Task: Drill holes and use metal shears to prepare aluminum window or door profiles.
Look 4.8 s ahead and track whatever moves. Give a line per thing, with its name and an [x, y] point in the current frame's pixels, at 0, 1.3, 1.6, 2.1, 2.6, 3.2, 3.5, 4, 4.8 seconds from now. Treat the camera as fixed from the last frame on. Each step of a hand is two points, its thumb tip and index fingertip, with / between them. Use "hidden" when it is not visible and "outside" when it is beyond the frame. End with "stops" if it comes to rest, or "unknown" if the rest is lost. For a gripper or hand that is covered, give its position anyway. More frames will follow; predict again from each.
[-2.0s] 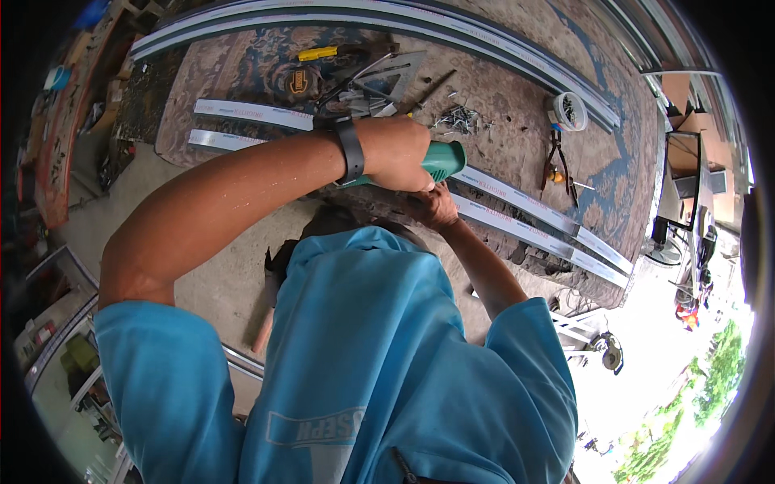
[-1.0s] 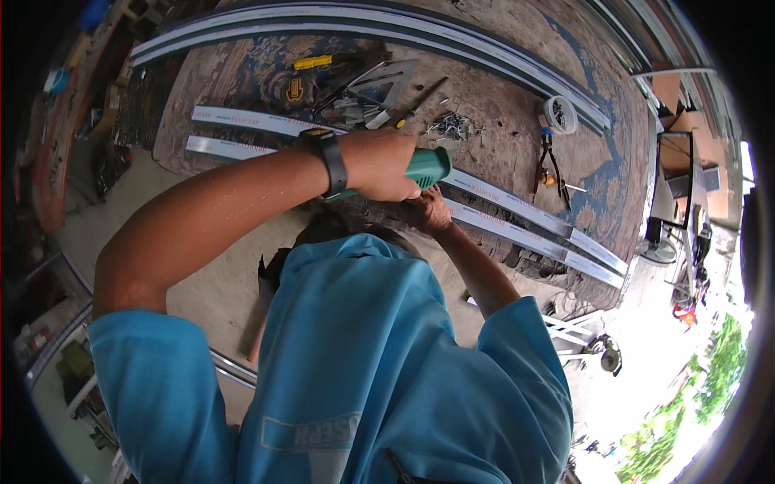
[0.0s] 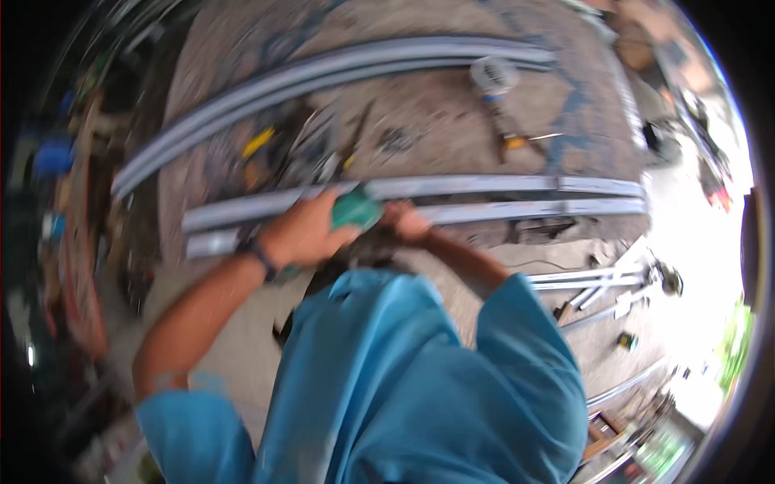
green electric drill: [354, 212] [344, 212] [212, 204] [182, 193] stops
hand riveter with yellow grip: [285, 131] [285, 131] [285, 131] [285, 131] [278, 142] [274, 223] [329, 253] [353, 259] [373, 251]
blind rivet: hidden hidden hidden hidden hidden hidden hidden [419, 137] [363, 203]
left hand: [351, 234]/[338, 198] [338, 243]/[327, 203] [179, 250]/[217, 216] [205, 212]/[185, 188] [293, 155]/[287, 147] [269, 231]/[261, 223] [330, 268]/[324, 254] [353, 268]/[343, 254] [371, 262]/[362, 247]
right hand: [381, 237]/[368, 224] [380, 245]/[370, 233] [388, 249]/[379, 234] [392, 183]/[396, 184] [423, 147]/[424, 144] [411, 150]/[414, 150] [410, 147]/[412, 149] [414, 143]/[416, 134] [381, 200]/[377, 186]

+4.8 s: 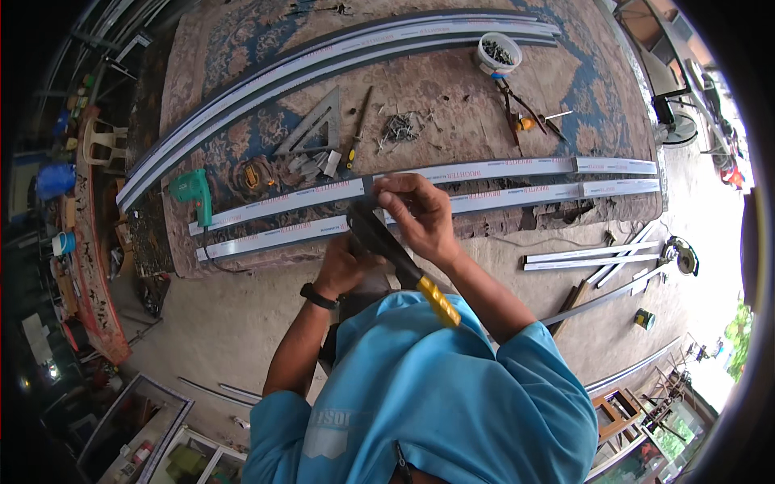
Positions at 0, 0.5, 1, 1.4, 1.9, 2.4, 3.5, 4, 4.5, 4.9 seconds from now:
hand riveter with yellow grip: [387, 246] [355, 222] [364, 215] [368, 219] [345, 240] [344, 244] [340, 241] [343, 244] [341, 249] [327, 242]
left hand: [386, 256]/[376, 239] [361, 236]/[342, 214] [364, 233]/[347, 210] [361, 235]/[351, 213] [338, 282]/[321, 269] [342, 289]/[328, 277] [344, 283]/[328, 277] [346, 285]/[331, 280] [342, 273]/[328, 244] [336, 281]/[319, 275]
right hand: [395, 193]/[390, 178] [388, 236]/[380, 186] [381, 233]/[380, 186] [375, 234]/[383, 216] [370, 206]/[348, 223] [373, 199]/[350, 216] [366, 198]/[340, 209] [370, 199]/[347, 212] [372, 197]/[350, 210] [352, 202]/[332, 216]

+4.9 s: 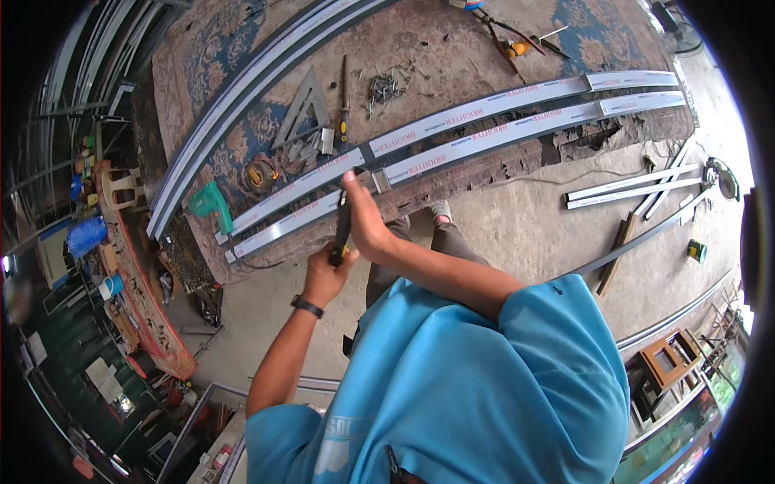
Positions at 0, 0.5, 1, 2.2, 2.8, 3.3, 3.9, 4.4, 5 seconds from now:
hand riveter with yellow grip: [343, 220] [258, 213] [290, 137] stops
left hand: [359, 257]/[343, 254] [270, 259]/[268, 246] [315, 177]/[301, 162] [405, 205]/[398, 199] [403, 192]/[396, 188] [405, 193]/[400, 193] [410, 207]/[404, 202] [406, 203]/[402, 197] [361, 216]/[349, 202]
right hand: [352, 176]/[341, 194] [394, 200]/[385, 160] [407, 195]/[394, 169] [415, 194]/[397, 168] [416, 195]/[395, 168] [418, 195]/[397, 169] [416, 197]/[397, 167] [414, 194]/[394, 167] [409, 198]/[392, 168]

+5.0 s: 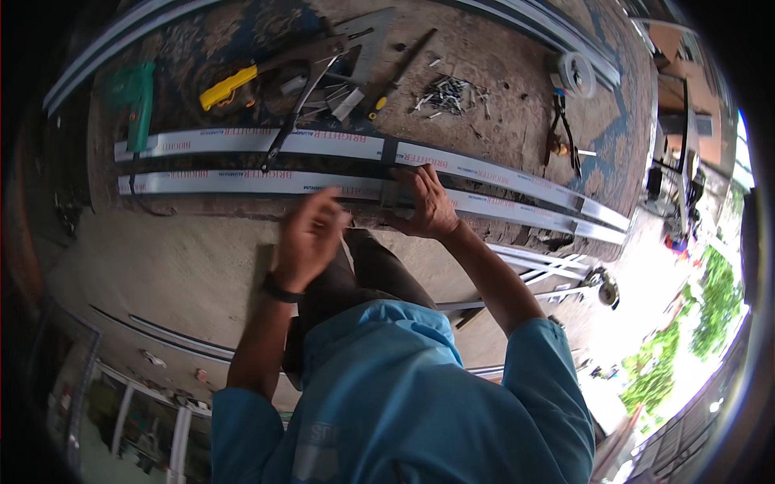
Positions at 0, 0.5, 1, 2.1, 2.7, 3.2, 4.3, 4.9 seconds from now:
green electric drill: [133, 92] [135, 89] [91, 118] [406, 246] [418, 247] [421, 245] [402, 248] [407, 238]
left hand: [340, 216]/[331, 190] [160, 89]/[131, 94] [96, 143]/[96, 130] [365, 289]/[341, 209] [376, 283]/[370, 202] [380, 279]/[378, 205] [373, 273]/[373, 206] [366, 278]/[359, 195]
right hand: [389, 213]/[396, 175] [386, 214]/[391, 176] [379, 215]/[385, 177] [363, 204]/[370, 166] [363, 200]/[369, 165] [362, 202]/[366, 166] [364, 201]/[370, 168] [368, 202]/[373, 167]

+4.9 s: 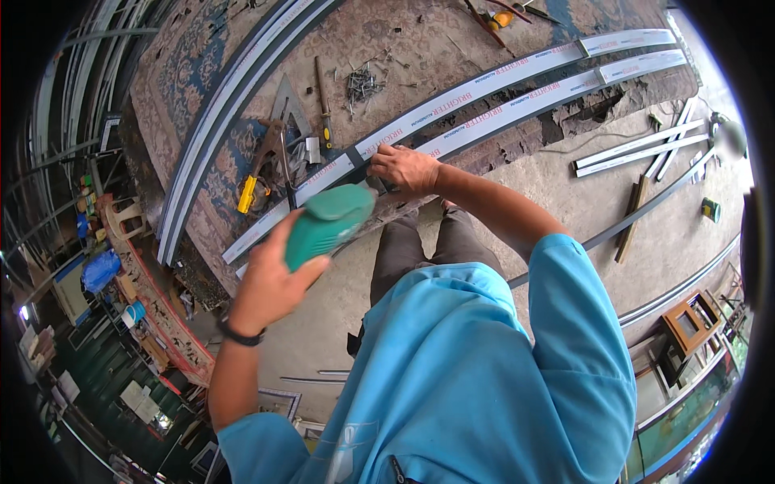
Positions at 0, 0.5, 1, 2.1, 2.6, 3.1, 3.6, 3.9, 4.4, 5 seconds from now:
green electric drill: [327, 224] [212, 229] stops
hand riveter with yellow grip: [265, 157] [265, 157] [268, 150] [355, 224] [379, 238] [372, 244] [353, 214] [369, 205] [368, 238] [360, 231]
blind rivet: hidden hidden hidden [356, 156] [354, 186] [356, 201] hidden hidden hidden hidden
left hand: [318, 262]/[297, 217] [232, 244]/[202, 225] [269, 193]/[253, 182] [367, 233]/[352, 224] [393, 251]/[377, 240] [386, 258]/[364, 240] [369, 222]/[347, 206] [376, 219]/[357, 204] [383, 269]/[362, 258] [376, 269]/[363, 263]
right hand: [391, 197]/[371, 172] [423, 125]/[412, 123] [398, 77]/[396, 73] [360, 118]/[362, 141] [353, 170]/[357, 188] [352, 186]/[363, 197] [398, 194]/[408, 191] [397, 221]/[404, 213] [376, 183]/[362, 204] [367, 180]/[358, 206]

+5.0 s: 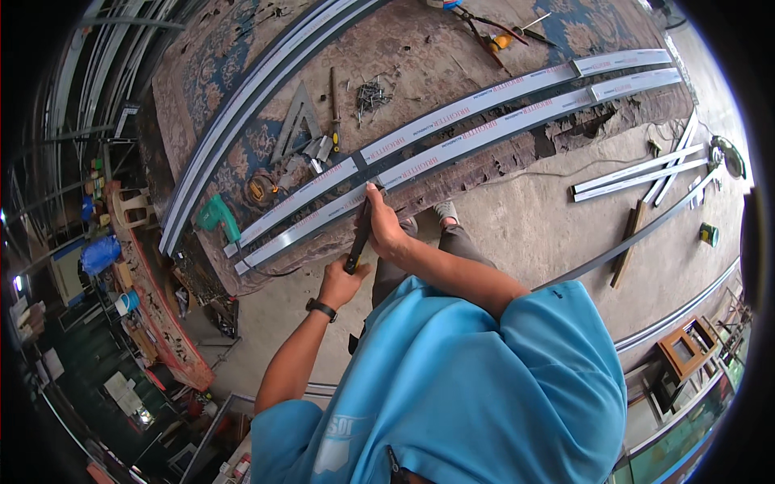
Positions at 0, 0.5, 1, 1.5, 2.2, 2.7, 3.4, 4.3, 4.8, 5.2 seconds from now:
hand riveter with yellow grip: [361, 232] [350, 235] [352, 228] [359, 229] [295, 245] [243, 166] [253, 154] stops
small aluminum angle bracket: hidden hidden hidden hidden hidden hidden [336, 144] [327, 142] [434, 158] [427, 153]
left hand: [372, 272]/[360, 266] [361, 273]/[347, 269] [357, 273]/[351, 263] [357, 263]/[347, 243] [280, 276]/[293, 268] [249, 192]/[243, 176] [322, 159]/[321, 156] [314, 144]/[314, 137] [371, 167]/[366, 156] [342, 145]/[336, 144]
right hand: [372, 186]/[361, 209] [361, 190]/[346, 205] [362, 185]/[354, 201] [372, 182]/[359, 200] [309, 199]/[308, 212] [369, 178]/[368, 176] [349, 163]/[351, 158] [337, 153]/[339, 145] [432, 155]/[433, 157] [421, 150]/[424, 131]

